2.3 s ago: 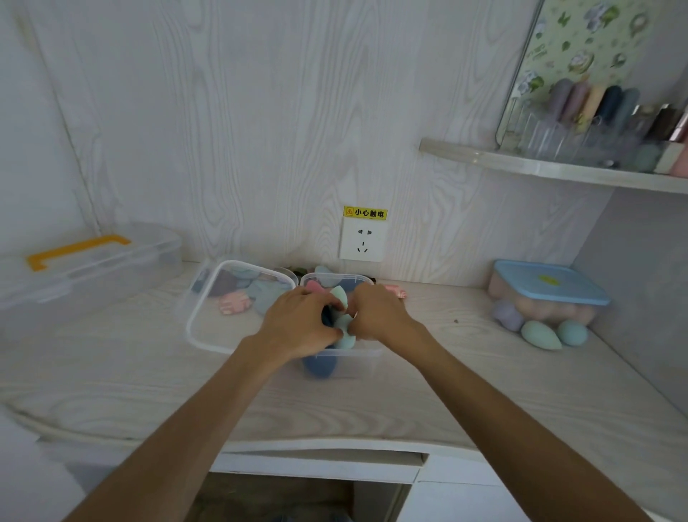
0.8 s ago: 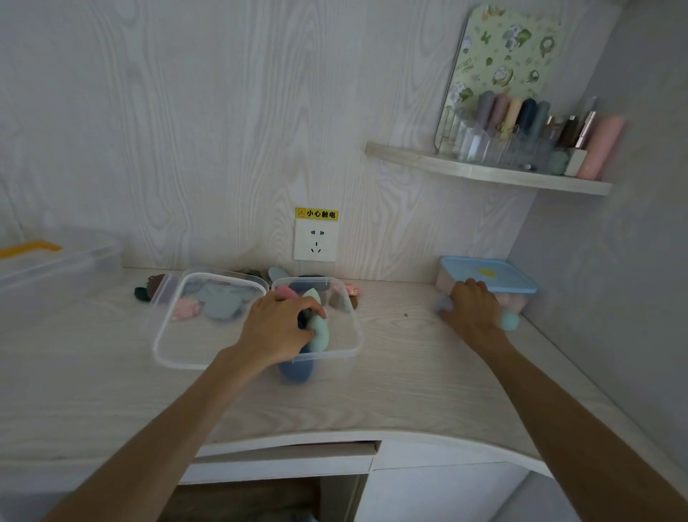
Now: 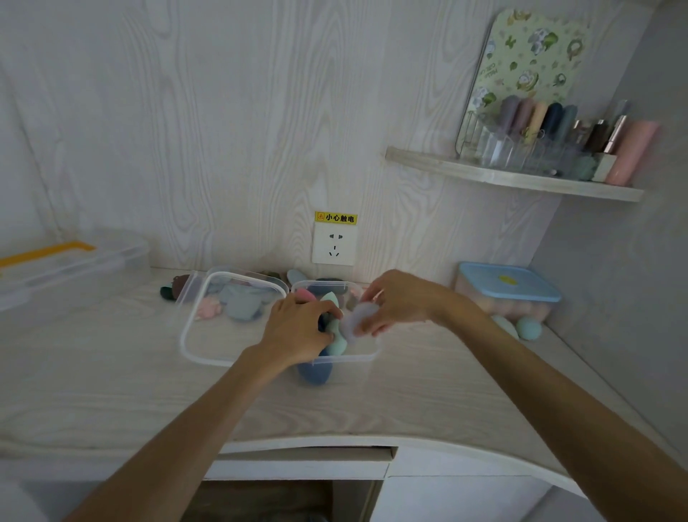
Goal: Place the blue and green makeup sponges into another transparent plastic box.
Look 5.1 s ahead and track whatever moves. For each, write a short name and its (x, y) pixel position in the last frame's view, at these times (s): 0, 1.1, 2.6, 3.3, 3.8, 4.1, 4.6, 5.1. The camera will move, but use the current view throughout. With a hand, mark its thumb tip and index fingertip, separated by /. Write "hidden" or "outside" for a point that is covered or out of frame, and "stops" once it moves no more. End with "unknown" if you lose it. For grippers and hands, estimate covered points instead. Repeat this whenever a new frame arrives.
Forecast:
lavender makeup sponge: (359, 321) (340, 365) (331, 368) stops
mint green makeup sponge: (337, 340) (335, 327) (331, 325) hidden hidden hidden (330, 323) (329, 326)
pale green teardrop makeup sponge: (504, 326) (504, 326) (347, 310) (346, 310) (342, 314) (343, 315) (318, 310) (318, 310)
light teal makeup sponge: (528, 328) (528, 328) (528, 328) (528, 328) (528, 328) (528, 328) (479, 311) (423, 292)
left hand: (335, 326)/(341, 307) (349, 333)/(339, 317) (347, 330)/(336, 313) (356, 328)/(338, 311) (353, 326)/(334, 317) (347, 324)/(337, 312) (348, 331)/(335, 320) (342, 337)/(342, 319)
right hand: (356, 333)/(356, 313) (353, 343)/(342, 337) (345, 306)/(347, 286) (345, 308)/(350, 292) (336, 297)/(348, 284) (335, 298)/(348, 291) (519, 322)/(539, 316) (417, 294)/(424, 290)

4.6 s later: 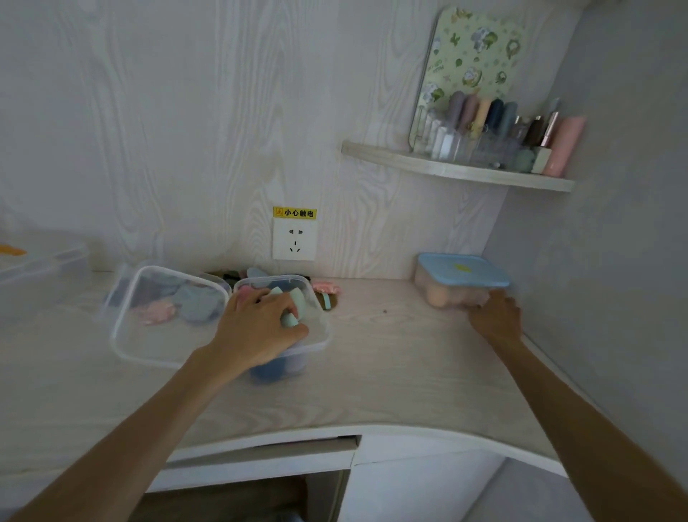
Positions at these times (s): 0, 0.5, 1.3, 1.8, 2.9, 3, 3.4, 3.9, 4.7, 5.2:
mint green makeup sponge: (289, 319) (288, 322) (277, 328) (273, 329) (232, 338) (231, 339) (237, 340) (310, 332) (308, 330) (313, 326)
light teal makeup sponge: (429, 297) (381, 283) (294, 307) (294, 318) (327, 349) stops
small navy makeup sponge: hidden hidden hidden hidden (281, 281) (281, 281) (287, 265) (339, 281) (326, 345) (298, 347)
left hand: (307, 325)/(295, 315) (300, 332)/(303, 314) (291, 335)/(291, 318) (289, 334)/(291, 318) (238, 342)/(251, 322) (232, 342)/(247, 323) (245, 347)/(260, 324) (320, 335)/(325, 323) (316, 333)/(317, 321) (303, 324)/(324, 304)
right hand: (472, 307)/(490, 300) (376, 286)/(383, 281) (296, 316)/(304, 294) (290, 325)/(290, 297) (286, 257)/(281, 260) (289, 266)/(283, 263) (290, 269)/(286, 255) (341, 291)/(342, 269) (323, 352)/(325, 331) (327, 308)/(321, 300)

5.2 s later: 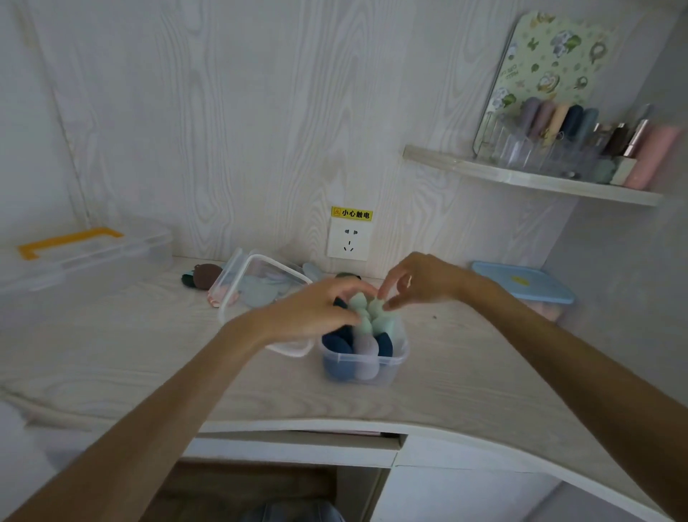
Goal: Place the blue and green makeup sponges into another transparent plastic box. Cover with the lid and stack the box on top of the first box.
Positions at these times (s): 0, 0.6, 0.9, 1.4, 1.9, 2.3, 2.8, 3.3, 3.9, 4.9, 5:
clear plastic box with white-rimmed hinged lid: (363, 342) (348, 348) (345, 359) (373, 338) (374, 325) (374, 323) (371, 319) (373, 318) (372, 321) (443, 263) (480, 251)
left hand: (362, 320)/(383, 303) (283, 343)/(262, 343) (297, 325)/(295, 323) (341, 276)/(350, 277) (320, 224)/(337, 233) (360, 273)/(367, 269) (353, 357)/(368, 318) (365, 346)/(373, 316) (359, 339)/(367, 318) (422, 253)/(417, 265) (457, 236)/(455, 244)
right hand: (383, 308)/(377, 300) (403, 308)/(401, 319) (403, 307)/(404, 316) (423, 258)/(414, 255) (431, 237)/(424, 222) (419, 297)/(406, 273) (398, 363)/(388, 311) (400, 347)/(388, 305) (394, 344)/(386, 313) (509, 270)/(508, 266) (544, 250)/(543, 250)

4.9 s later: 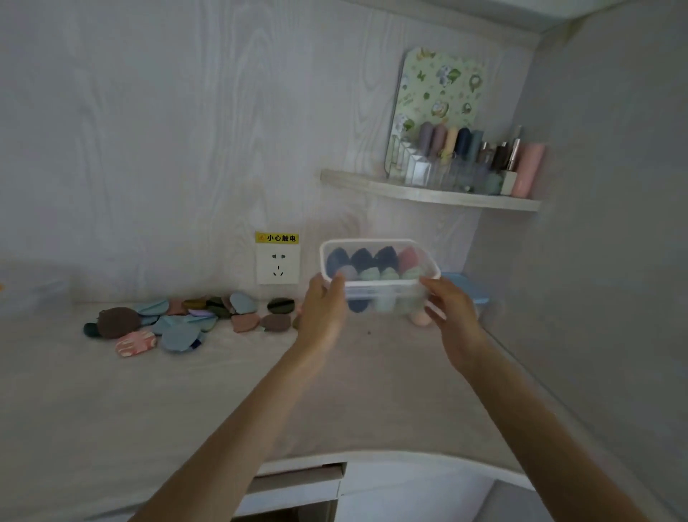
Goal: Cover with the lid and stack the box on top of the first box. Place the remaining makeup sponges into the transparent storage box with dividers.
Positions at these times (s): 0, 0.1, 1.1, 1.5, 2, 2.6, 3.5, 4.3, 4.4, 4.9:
clear plastic box with white-rimmed hinged lid: (378, 276) (411, 260) (449, 273) stops
clear divider box with orange handle: (30, 291) (30, 291) (30, 291) (30, 291) (30, 291) (30, 291) (80, 321) (113, 323) (114, 326) (169, 329)
pile of flat makeup puffs: (183, 322) (183, 322) (183, 322) (183, 322) (183, 322) (183, 322) (219, 318) (270, 332) (280, 334) (277, 340)
left hand: (341, 273)/(339, 284) (373, 252)/(375, 260) (434, 262)/(427, 270) (439, 260)/(429, 273) (357, 289)/(357, 292) outside (18, 334)/(31, 297) (67, 348)/(81, 309) (71, 349)/(85, 309) (84, 394)/(88, 350)
right hand: (422, 281)/(420, 277) (452, 259)/(450, 258) (467, 266)/(460, 274) (474, 263)/(462, 272) (386, 276)/(378, 276) (58, 307)/(51, 308) (160, 328)/(169, 315) (159, 352)/(164, 341) (200, 339)/(200, 332) (233, 327)/(235, 292)

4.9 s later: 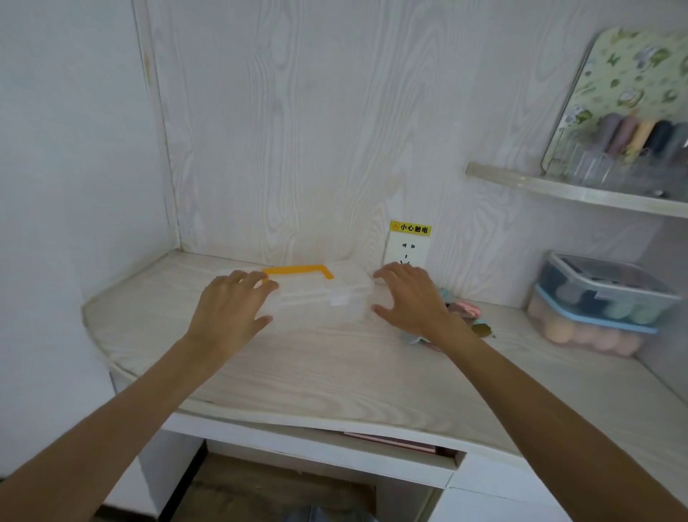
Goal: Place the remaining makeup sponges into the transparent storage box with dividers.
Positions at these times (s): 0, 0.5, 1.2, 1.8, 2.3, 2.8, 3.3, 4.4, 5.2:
clear divider box with orange handle: (306, 296) (296, 298) (297, 306) (304, 309) (307, 310) (321, 311) (320, 315) (326, 314) (327, 318)
gray-blue round powder puff: hidden hidden hidden (412, 327) (412, 327) (425, 322) (282, 288) (254, 306) (257, 308)
blue powder puff with navy strap: hidden hidden hidden hidden hidden hidden (443, 318) (445, 320) (287, 287)
left hand: (261, 332)/(266, 298) (219, 321)/(238, 297) (260, 335)/(241, 298) (258, 340)/(237, 290) (234, 295)/(231, 270) (248, 297)/(254, 277) (252, 296)/(261, 278) (261, 307)/(264, 301) (262, 312)/(265, 301)
right hand: (369, 303)/(373, 272) (341, 291)/(337, 273) (346, 305)/(349, 277) (342, 238)/(337, 214) (400, 298)/(408, 289) (425, 312)/(423, 300) (280, 278)/(290, 283) (443, 292)/(443, 297) (296, 284)/(302, 279)

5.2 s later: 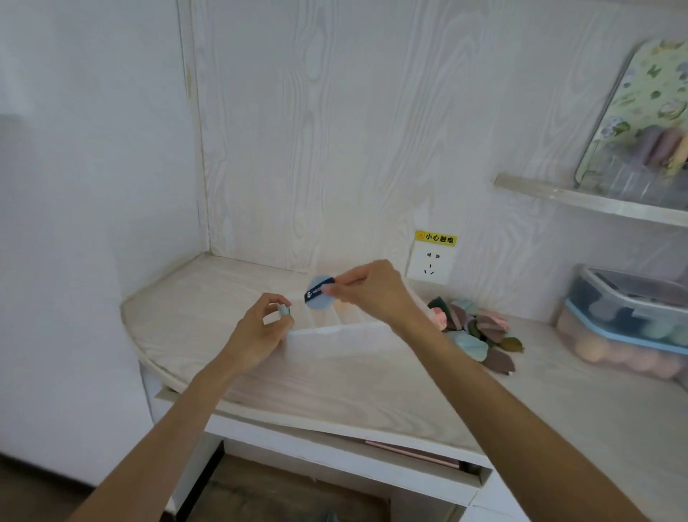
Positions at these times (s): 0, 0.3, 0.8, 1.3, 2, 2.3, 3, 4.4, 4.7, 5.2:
blue powder puff with navy strap: (319, 293) (298, 311) (289, 314) stops
blue powder puff with light blue strap: (471, 346) (471, 346) (471, 346) (471, 346) (364, 288) (303, 295) (300, 312) (293, 322) stops
blue powder puff with light blue strap: hidden (455, 340) (455, 340) (455, 340) (455, 340) (455, 340) (455, 340) (455, 340) (457, 343) (392, 288)
right hand: (324, 290)/(330, 286) (303, 306)/(316, 317) (311, 296)/(316, 307) (460, 317)/(462, 323) (376, 288)/(372, 278) (303, 289)/(318, 296) (298, 300)/(317, 304) (467, 333)/(475, 326) (456, 347)/(460, 337) (402, 275)/(397, 266)

